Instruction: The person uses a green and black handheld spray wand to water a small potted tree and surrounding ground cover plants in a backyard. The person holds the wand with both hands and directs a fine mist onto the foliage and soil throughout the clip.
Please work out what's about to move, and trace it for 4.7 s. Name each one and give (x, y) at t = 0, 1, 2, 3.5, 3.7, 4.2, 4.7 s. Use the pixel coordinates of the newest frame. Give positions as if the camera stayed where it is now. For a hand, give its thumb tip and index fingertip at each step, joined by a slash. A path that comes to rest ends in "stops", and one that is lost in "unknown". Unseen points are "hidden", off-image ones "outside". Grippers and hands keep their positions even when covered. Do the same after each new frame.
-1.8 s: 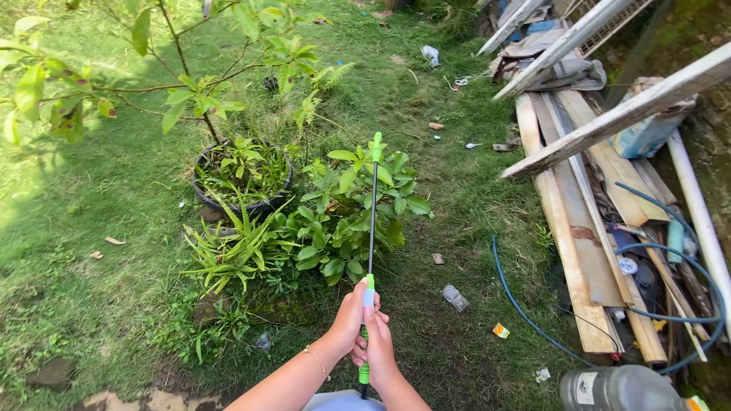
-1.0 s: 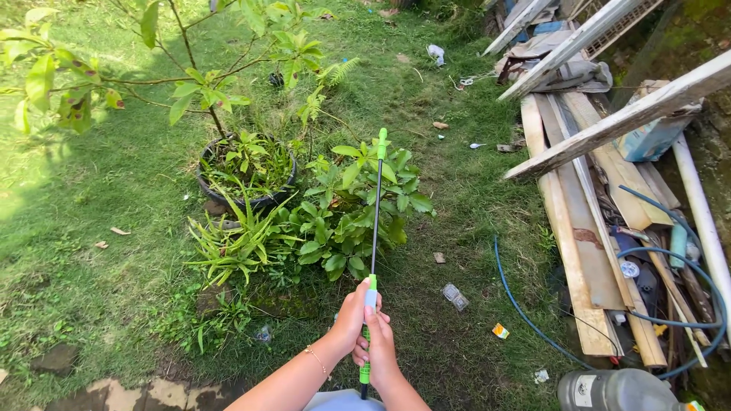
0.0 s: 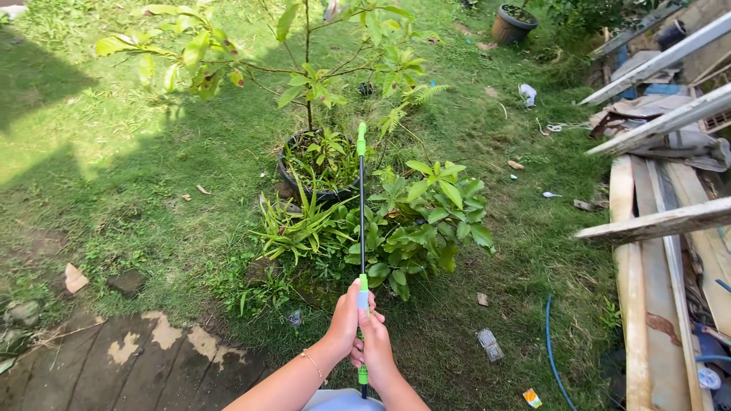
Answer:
green and black spray wand: (363, 258) (361, 258) (418, 269) (380, 250) (363, 244) (348, 241) (356, 242)
left hand: (355, 282)/(371, 304) (353, 283)/(369, 307) (404, 289)/(412, 317) (369, 271)/(383, 294) (355, 267)/(371, 287) (343, 263)/(360, 282) (350, 263)/(366, 283)
right hand: (364, 311)/(349, 321) (362, 310)/(348, 322) (407, 318)/(387, 319) (375, 309)/(360, 304) (363, 306)/(351, 299) (357, 299)/(343, 297) (363, 295)/(346, 300)

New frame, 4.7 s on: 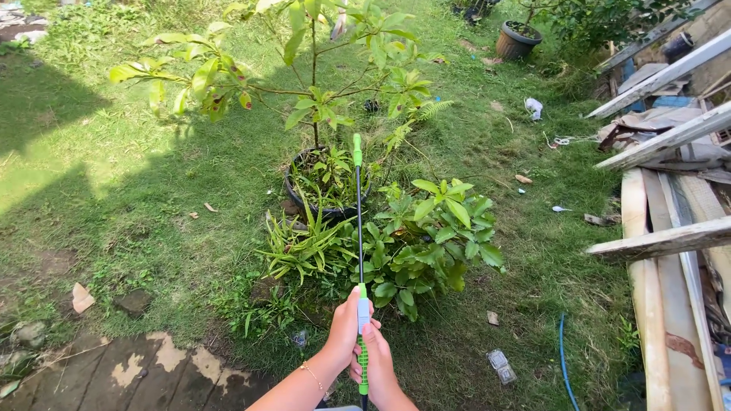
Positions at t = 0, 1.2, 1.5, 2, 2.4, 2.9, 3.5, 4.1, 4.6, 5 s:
green and black spray wand: (361, 268) (432, 283) (430, 283) (397, 272) (365, 267) (377, 265) (414, 273) (432, 287) (424, 285) (406, 280)
left hand: (355, 290)/(371, 312) (419, 301)/(425, 328) (417, 299)/(425, 327) (387, 292)/(398, 318) (357, 290)/(373, 313) (365, 297)/(386, 304) (396, 303)/(411, 317) (413, 313)/(429, 330) (406, 312)/(423, 330) (390, 306)/(407, 323)
right hand: (368, 325)/(350, 329) (420, 338)/(404, 332) (418, 339)/(406, 329) (393, 328)/(380, 323) (369, 324)/(358, 319) (382, 322)/(361, 325) (409, 331)/(389, 327) (421, 342)/(407, 332) (415, 342)/(396, 334) (396, 336)/(381, 330)

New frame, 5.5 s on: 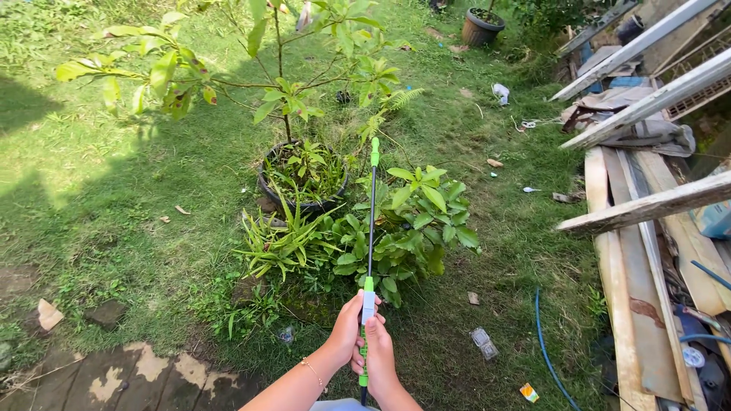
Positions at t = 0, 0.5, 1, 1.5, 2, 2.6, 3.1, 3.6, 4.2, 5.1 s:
green and black spray wand: (370, 263) (346, 258) (350, 261) (385, 267) (419, 276) (407, 274) (371, 267) (345, 266) (341, 264) (405, 271)
left hand: (358, 291)/(380, 303) (338, 287)/(358, 297) (342, 289)/(362, 301) (373, 292)/(391, 308) (406, 300)/(418, 320) (396, 300)/(409, 319) (364, 295)/(379, 310) (342, 294)/(359, 307) (339, 292)/(356, 304) (395, 295)/(406, 314)
right hand: (371, 318)/(357, 316) (355, 310)/(340, 313) (355, 316)/(342, 317) (384, 320)/(372, 318) (409, 329)/(395, 325) (398, 330)/(383, 327) (373, 324)/(359, 323) (351, 319)/(339, 322) (348, 318)/(333, 324) (396, 324)/(385, 321)

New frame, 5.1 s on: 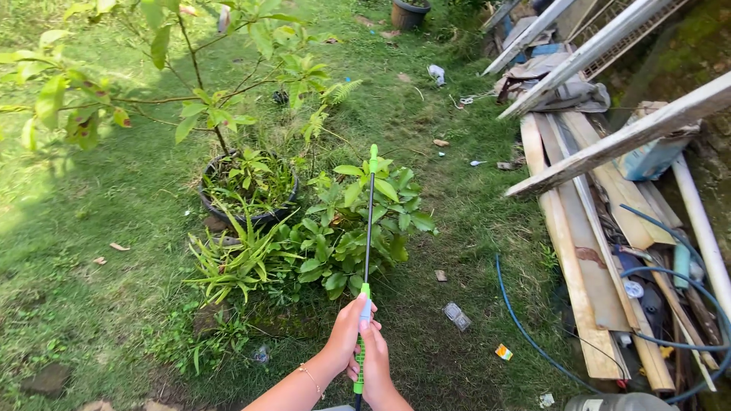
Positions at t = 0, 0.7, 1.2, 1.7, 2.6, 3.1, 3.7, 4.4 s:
green and black spray wand: (367, 269) (347, 265) (313, 270) (289, 281) (357, 277) (376, 278) (352, 271) (274, 272)
left hand: (360, 296)/(374, 312) (342, 292)/(359, 305) (312, 299)/(332, 310) (293, 310)/(313, 317) (354, 304)/(367, 318) (373, 305)/(383, 319) (352, 301)/(364, 313) (288, 297)/(302, 307)
right hand: (367, 324)/(356, 323) (352, 317)/(338, 324) (325, 322)/(312, 331) (311, 332)/(295, 341) (362, 330)/(350, 333) (375, 331)/(361, 334) (358, 326)/(345, 330) (311, 339)/(299, 337)

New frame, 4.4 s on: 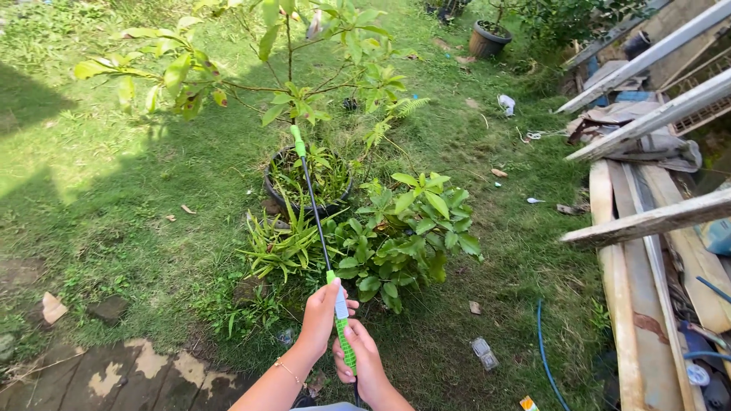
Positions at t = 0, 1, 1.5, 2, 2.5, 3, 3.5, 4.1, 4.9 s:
green and black spray wand: (327, 257) (359, 254) (406, 261) (419, 264) (387, 256) (341, 255) (335, 256) (373, 259) (414, 270)
left hand: (335, 283)/(345, 296) (357, 277)/(369, 294) (412, 308)/(411, 303) (418, 314)/(421, 305) (389, 309)/(391, 299) (356, 306)/(356, 294) (354, 295)/(352, 294) (382, 296)/(384, 296) (401, 302)/(416, 309)
right hand: (348, 328)/(337, 324) (364, 326)/(352, 339) (401, 330)/(383, 350) (412, 331)/(390, 349) (391, 322)/(373, 349) (359, 319)/(344, 342) (354, 319)/(339, 341) (382, 323)/(364, 351) (417, 339)/(388, 352)

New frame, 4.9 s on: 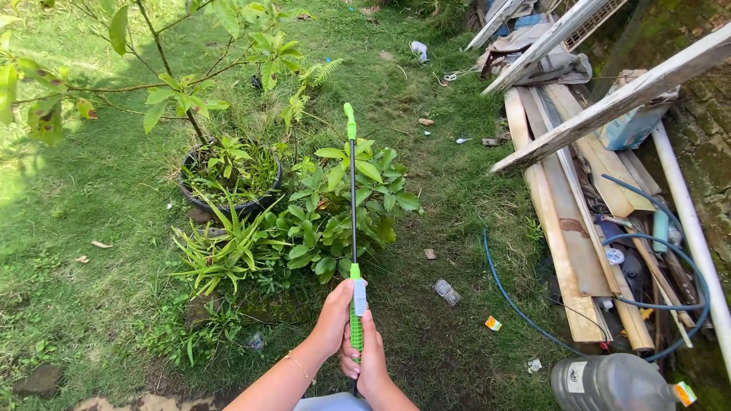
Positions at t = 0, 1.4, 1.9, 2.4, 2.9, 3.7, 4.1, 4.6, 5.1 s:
green and black spray wand: (354, 248) (320, 251) (275, 259) (274, 260) (316, 250) (348, 246) (350, 252) (340, 252) (300, 259)
left hand: (349, 284)/(366, 285) (323, 281)/(336, 277) (286, 288)/(301, 286) (284, 288)/(301, 287) (318, 279)/(333, 286) (344, 275)/(357, 283) (346, 279)/(361, 287) (336, 282)/(351, 289) (303, 292)/(319, 293)
right hand: (373, 313)/(349, 335) (344, 313)/(322, 336) (310, 315)/(294, 340) (311, 313)/(304, 349) (335, 303)/(320, 337) (357, 303)/(338, 328) (360, 308)/(338, 312) (351, 311)/(332, 335) (322, 315)/(309, 347)

